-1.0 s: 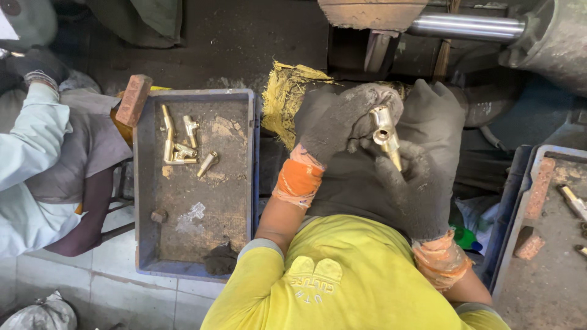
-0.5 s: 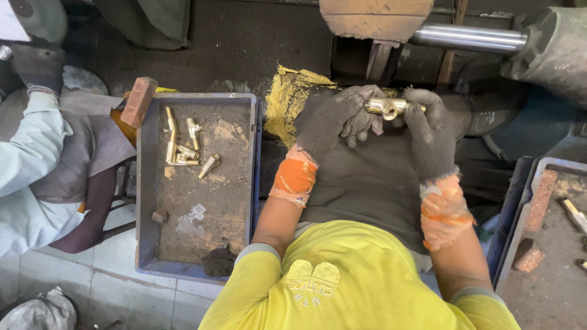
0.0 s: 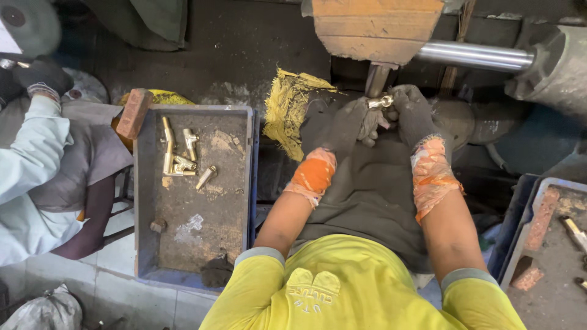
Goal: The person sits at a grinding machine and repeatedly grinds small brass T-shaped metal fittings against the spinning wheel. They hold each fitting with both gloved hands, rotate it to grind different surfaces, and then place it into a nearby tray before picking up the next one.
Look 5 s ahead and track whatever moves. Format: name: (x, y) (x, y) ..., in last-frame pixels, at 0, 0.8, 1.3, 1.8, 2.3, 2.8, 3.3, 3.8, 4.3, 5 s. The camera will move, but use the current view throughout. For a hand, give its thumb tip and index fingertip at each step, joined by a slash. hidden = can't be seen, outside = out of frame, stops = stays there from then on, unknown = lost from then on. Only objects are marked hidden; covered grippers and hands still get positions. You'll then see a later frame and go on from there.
brass T-shaped fitting: (382, 102) (381, 104) (383, 116) (389, 100) (387, 100) (387, 103) (398, 152) (413, 180) (413, 173) (394, 169)
left hand: (362, 100)/(378, 107) (359, 102)/(377, 105) (358, 109)/(381, 118) (368, 95)/(385, 108) (368, 93)/(383, 104) (368, 95)/(384, 104) (387, 120)/(402, 132) (406, 171)/(421, 146) (409, 188)/(424, 134) (368, 157)/(383, 145)
right hand: (397, 93)/(392, 92) (401, 96)/(399, 96) (400, 118)/(403, 110) (408, 103)/(408, 100) (407, 98)/(406, 100) (401, 110)/(401, 106) (401, 184)/(397, 174) (396, 214)/(409, 202) (385, 212)/(420, 202) (410, 187)/(423, 180)

